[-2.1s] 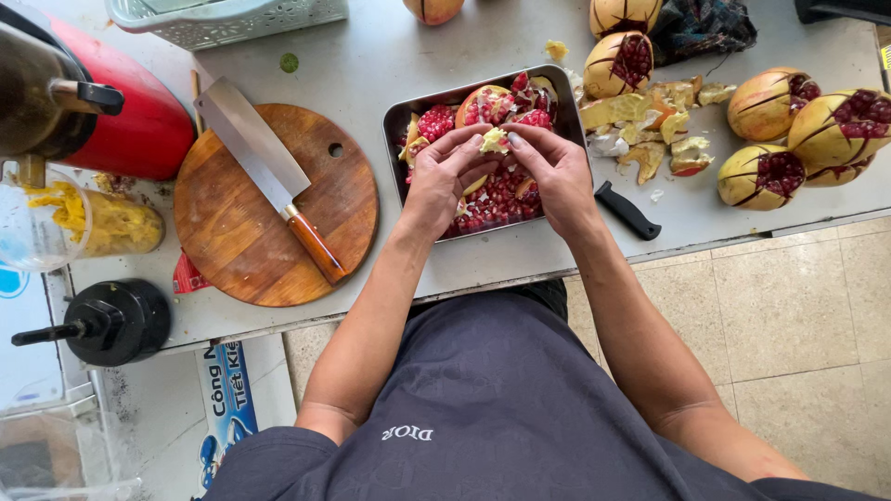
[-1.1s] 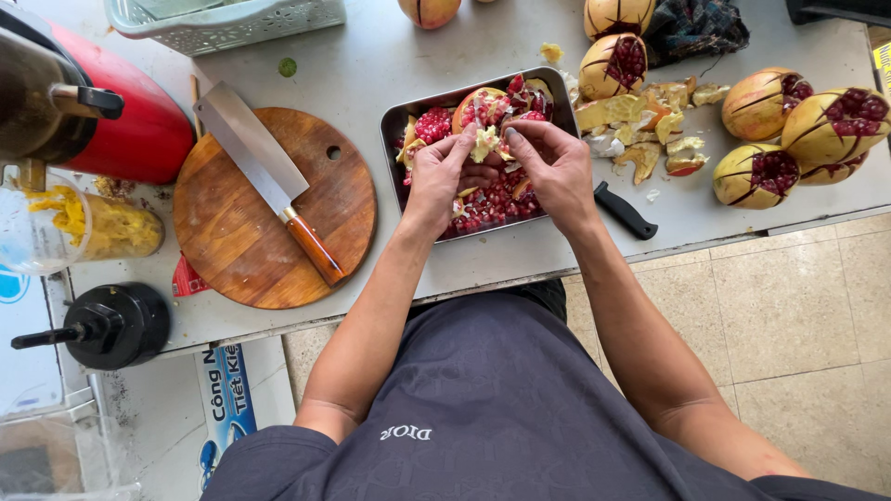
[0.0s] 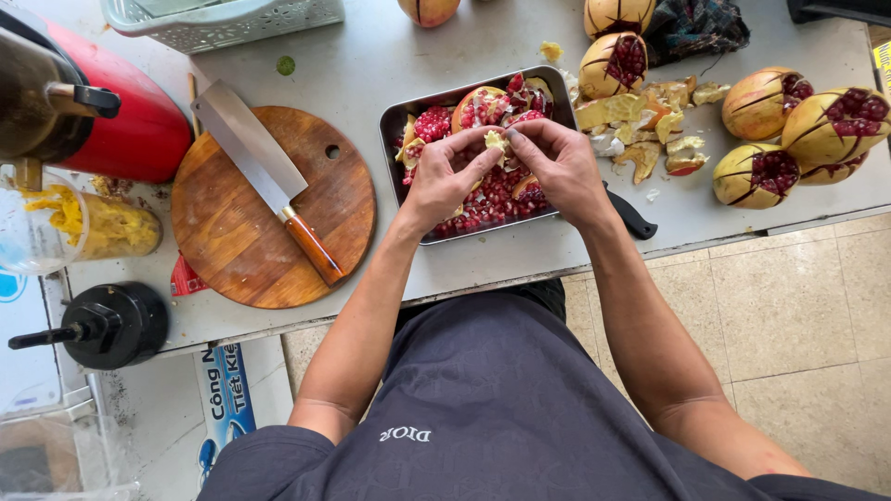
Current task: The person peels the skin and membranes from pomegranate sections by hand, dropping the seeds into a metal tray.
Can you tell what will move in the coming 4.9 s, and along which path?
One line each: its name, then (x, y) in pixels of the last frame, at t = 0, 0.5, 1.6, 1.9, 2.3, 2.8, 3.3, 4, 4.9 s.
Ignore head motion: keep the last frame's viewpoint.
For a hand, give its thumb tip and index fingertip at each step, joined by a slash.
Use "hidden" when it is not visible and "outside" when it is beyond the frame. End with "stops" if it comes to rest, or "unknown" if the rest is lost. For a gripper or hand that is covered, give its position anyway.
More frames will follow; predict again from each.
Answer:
small yellow pith scrap: (496, 142) (495, 139) (495, 142) (493, 141) (491, 139) (493, 139) (521, 129) (635, 128) hidden
left hand: (496, 152)/(499, 131) (495, 159)/(500, 126) (491, 152)/(500, 126) (497, 148)/(494, 125) (499, 149)/(497, 126) (494, 141)/(499, 126) (507, 119)/(520, 114) (625, 117)/(633, 104) (556, 196)/(546, 175)
right hand: (514, 138)/(505, 134) (503, 148)/(502, 134) (507, 140)/(503, 138) (512, 148)/(501, 139) (523, 149)/(509, 141) (513, 152)/(501, 142) (594, 132)/(577, 129) (722, 128)/(709, 118) (621, 127)/(616, 105)

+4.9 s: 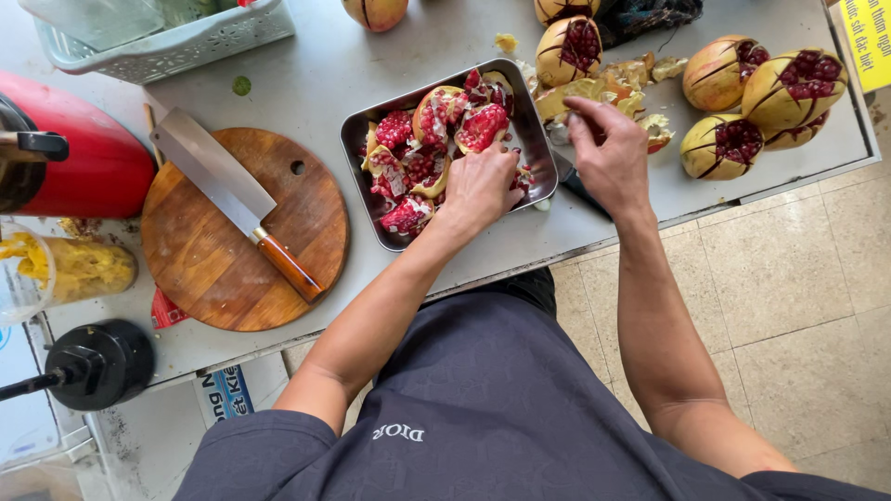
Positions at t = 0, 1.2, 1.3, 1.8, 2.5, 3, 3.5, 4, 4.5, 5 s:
small pomegranate section: hidden (467, 146) (467, 146) (464, 152) (447, 149) (483, 148) (488, 146) (482, 148) (466, 149) (467, 139)
long yellow peel strip: hidden hidden hidden hidden hidden hidden hidden (495, 143) (598, 114) (588, 133)
left hand: (519, 192)/(507, 171) (463, 122)/(465, 112) (458, 124)/(465, 118) (459, 127)/(465, 116) (436, 120)/(450, 115) (498, 170)/(483, 100) (491, 165)/(496, 137) (491, 144)/(496, 146) (452, 127)/(467, 113) (463, 135)/(466, 123)
right hand: (572, 119)/(566, 97) (490, 132)/(491, 133) (495, 127)/(493, 125) (482, 142)/(481, 149) (511, 145)/(508, 135) (525, 139)/(520, 126) (505, 124)/(494, 140) (507, 123)/(497, 132) (634, 89)/(637, 80) (490, 138)/(488, 123)

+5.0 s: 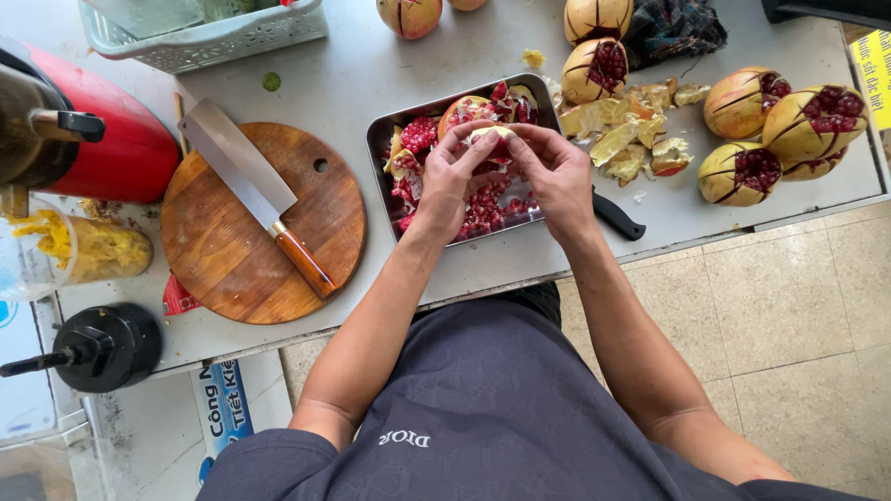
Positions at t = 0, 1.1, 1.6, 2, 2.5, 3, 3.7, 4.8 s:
small pomegranate section: (491, 142) (492, 156) (490, 167) (492, 161) (498, 166) (495, 159) (490, 145) (489, 151)
left hand: (485, 138)/(488, 127) (474, 155)/(479, 137) (486, 162)/(488, 141) (472, 156)/(476, 137) (487, 169)/(492, 149) (486, 159)/(488, 131) (486, 154)/(480, 120) (499, 157)/(488, 141)
right hand: (513, 142)/(510, 127) (516, 137)/(498, 126) (497, 153)/(492, 142) (526, 141)/(508, 131) (508, 142)/(498, 142) (503, 148)/(499, 146) (504, 145)/(496, 143) (503, 140)/(506, 130)

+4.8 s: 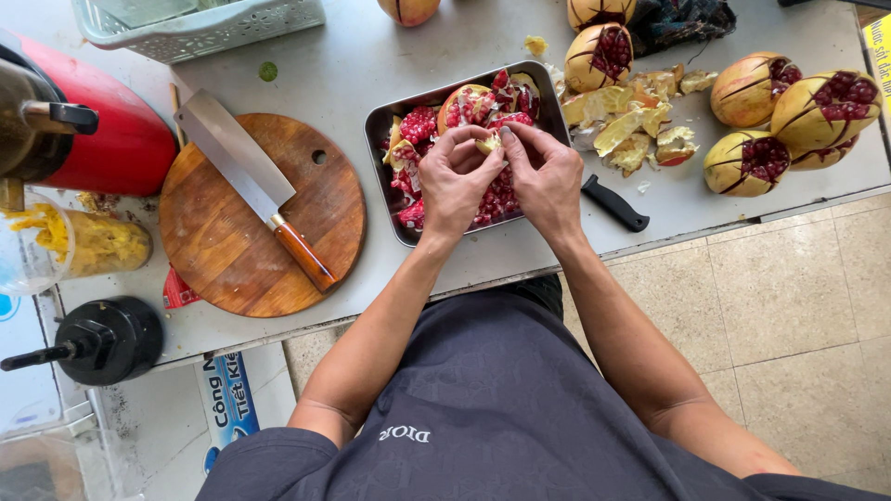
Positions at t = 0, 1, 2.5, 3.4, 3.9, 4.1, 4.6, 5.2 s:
left hand: (500, 151)/(489, 134) (481, 159)/(484, 115) (474, 148)/(481, 128) (470, 145)/(475, 125) (475, 147)/(481, 129) (478, 146)/(482, 127) (484, 159)/(492, 139) (482, 148)/(480, 131)
right hand: (504, 134)/(507, 123) (510, 144)/(500, 131) (524, 128)/(503, 137) (523, 131)/(510, 129) (514, 131)/(500, 138) (510, 135)/(500, 132) (517, 132)/(498, 144) (493, 143)/(491, 134)

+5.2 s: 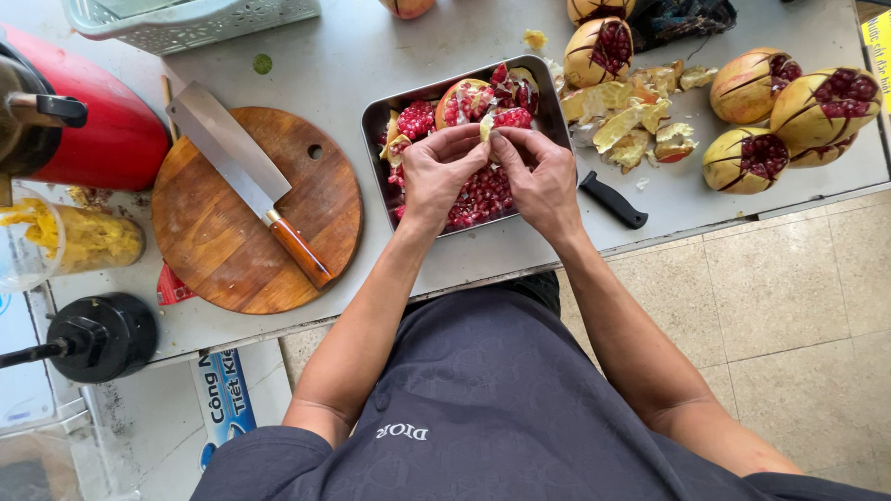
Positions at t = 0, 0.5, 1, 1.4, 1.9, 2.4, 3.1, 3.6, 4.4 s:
large pomegranate section: (512, 120) (512, 120) (512, 120) (512, 120) (512, 120) (512, 120) (508, 133) (489, 136) (493, 139)
left hand: (485, 145)/(483, 127) (478, 138)/(474, 117) (484, 138)/(477, 129) (488, 146)/(481, 138) (485, 135)/(479, 127) (484, 145)/(471, 152) (498, 144)/(486, 121) (488, 131)/(469, 89) (467, 117)/(473, 114)
right hand: (496, 139)/(494, 130) (511, 136)/(503, 127) (500, 140)/(498, 124) (503, 139)/(497, 122) (515, 141)/(509, 117) (635, 101)/(649, 76) (531, 148)/(533, 110) (496, 137)/(494, 125) (518, 116)/(514, 121)

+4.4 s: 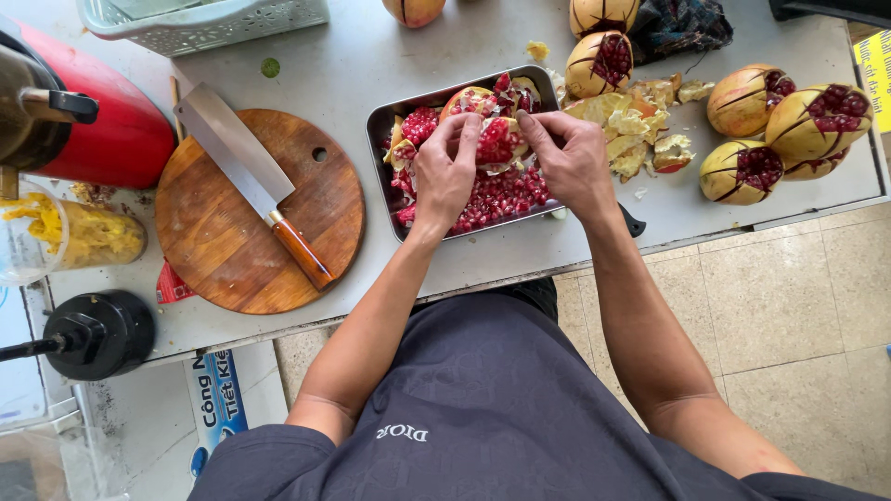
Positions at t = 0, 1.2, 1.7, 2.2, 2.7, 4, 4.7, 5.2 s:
large pomegranate section: (498, 141) (489, 137) (481, 123) (479, 124) (483, 129) (474, 121) (479, 129) (487, 140)
left hand: (472, 121)/(477, 118) (490, 103)/(491, 109) (497, 135)/(470, 82) (498, 135)/(479, 86) (491, 138)/(473, 100) (485, 137)/(474, 90) (485, 144)/(475, 102) (499, 161)/(496, 119)
right hand: (522, 121)/(517, 125) (503, 146)/(503, 114) (514, 127)/(511, 111) (512, 129)/(508, 115) (520, 126)/(507, 117) (516, 143)/(503, 141) (515, 141)/(511, 127) (499, 137)/(499, 118)

